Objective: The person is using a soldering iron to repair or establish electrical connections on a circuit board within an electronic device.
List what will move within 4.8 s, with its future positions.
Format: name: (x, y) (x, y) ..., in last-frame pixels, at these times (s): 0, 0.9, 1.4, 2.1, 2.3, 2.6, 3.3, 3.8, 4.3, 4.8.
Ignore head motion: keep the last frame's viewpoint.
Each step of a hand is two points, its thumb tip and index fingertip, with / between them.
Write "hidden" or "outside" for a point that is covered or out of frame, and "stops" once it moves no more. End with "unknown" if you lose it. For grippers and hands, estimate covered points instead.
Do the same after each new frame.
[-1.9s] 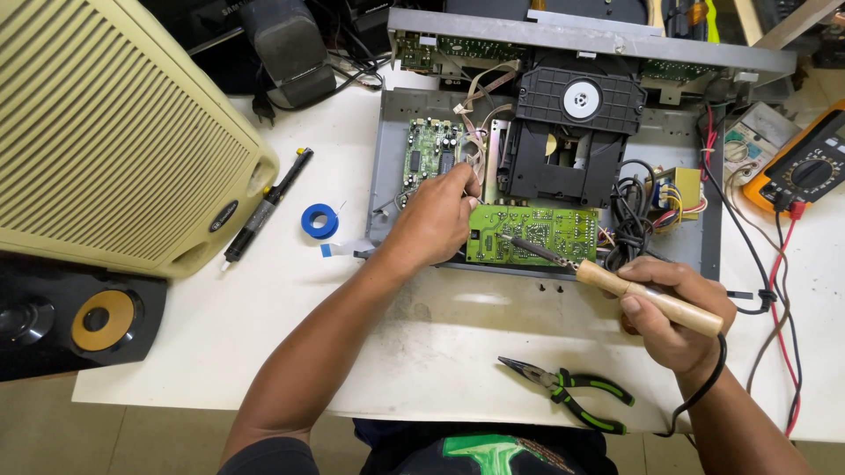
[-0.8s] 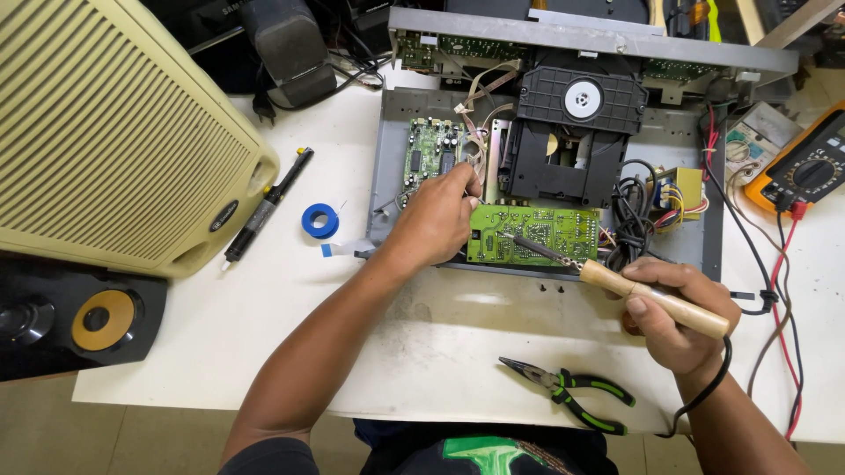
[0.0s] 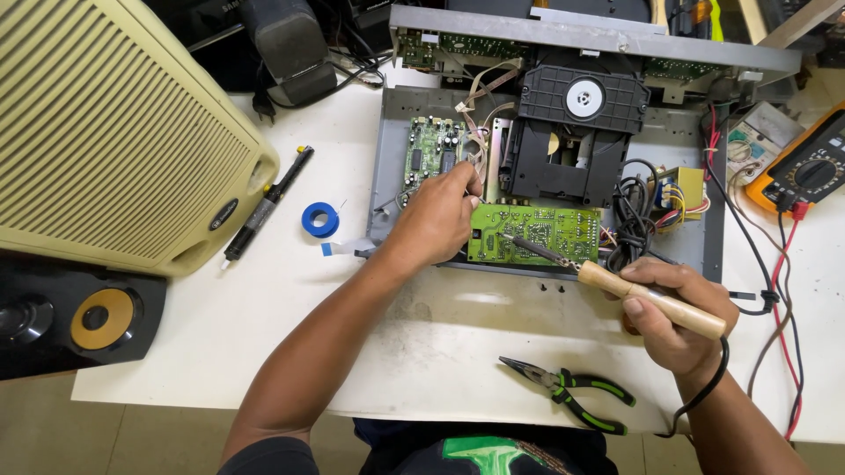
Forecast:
blue spool of solder wire: (319, 219) (319, 219) (319, 219) (319, 219) (319, 219) (319, 219) (321, 220) (322, 220) (370, 214) (462, 228)
left hand: (471, 203)/(478, 199) (472, 203)/(478, 199) (472, 204)/(478, 199) (471, 204)/(478, 198) (471, 204)/(478, 200) (470, 206)/(477, 204) (386, 150)/(391, 152) (326, 244)/(336, 199) (373, 222)/(382, 194) (459, 239)/(478, 225)

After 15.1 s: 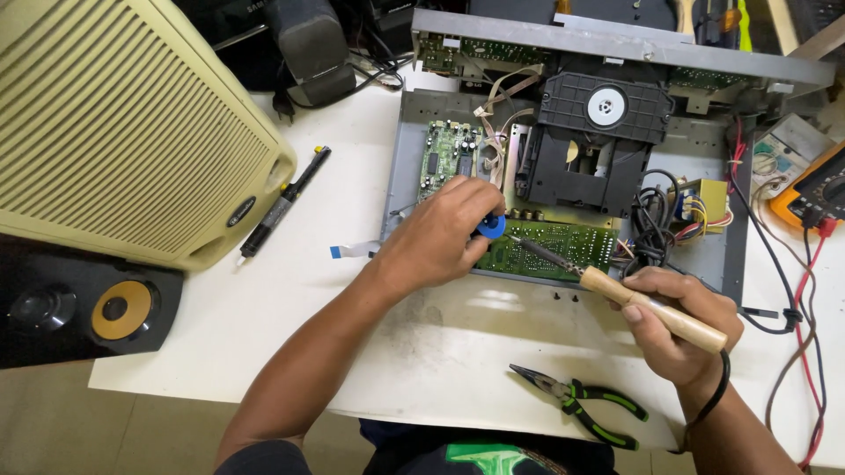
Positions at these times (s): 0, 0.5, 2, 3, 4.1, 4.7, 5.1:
wooden-handled soldering iron: (607, 288) (607, 288) (607, 288) (606, 289) (629, 288) (669, 273) (648, 265)
blue spool of solder wire: (490, 223) (489, 223) (491, 224) (494, 226) (464, 190) (568, 320) (569, 324)
left hand: (493, 232)/(498, 220) (490, 233)/(499, 219) (494, 234)/(500, 221) (501, 237)/(504, 223) (476, 207)/(476, 170) (550, 327)/(556, 299) (570, 357)/(555, 303)
right hand: (631, 301)/(636, 280) (631, 301)/(637, 282) (631, 302)/(636, 281) (628, 302)/(634, 282) (662, 312)/(663, 283) (611, 350)/(650, 318) (604, 347)/(644, 310)

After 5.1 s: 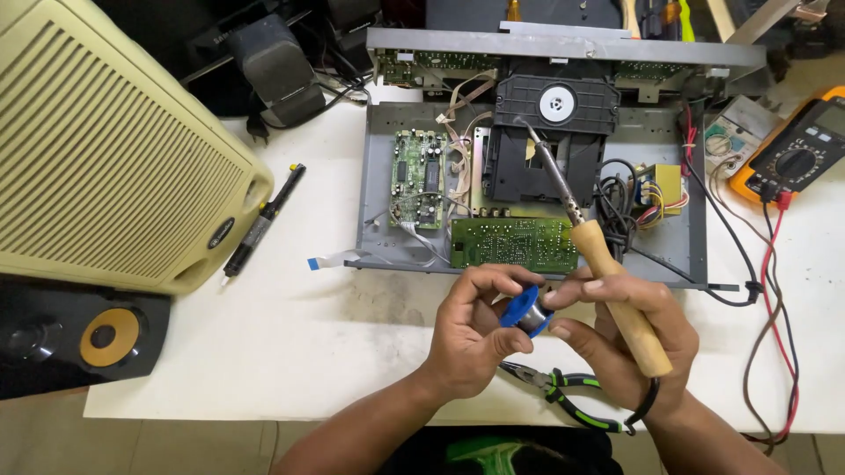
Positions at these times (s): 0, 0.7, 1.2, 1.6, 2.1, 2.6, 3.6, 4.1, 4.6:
wooden-handled soldering iron: (594, 251) (611, 269) (641, 251) (591, 250) (582, 269) (575, 267) (571, 270) stops
blue spool of solder wire: (527, 313) (518, 348) (468, 330) (427, 221) (432, 230) stops
left hand: (527, 343)/(514, 294) (562, 378)/(539, 315) (502, 327)/(494, 311) (441, 224)/(430, 216) (435, 235)/(430, 235) (447, 236)/(448, 236) stops
right hand: (562, 332)/(593, 293) (584, 350)/(604, 331) (609, 354)/(629, 304) (632, 281)/(617, 243) (619, 282)/(605, 256) (612, 282)/(599, 256) (603, 283)/(594, 258) stops

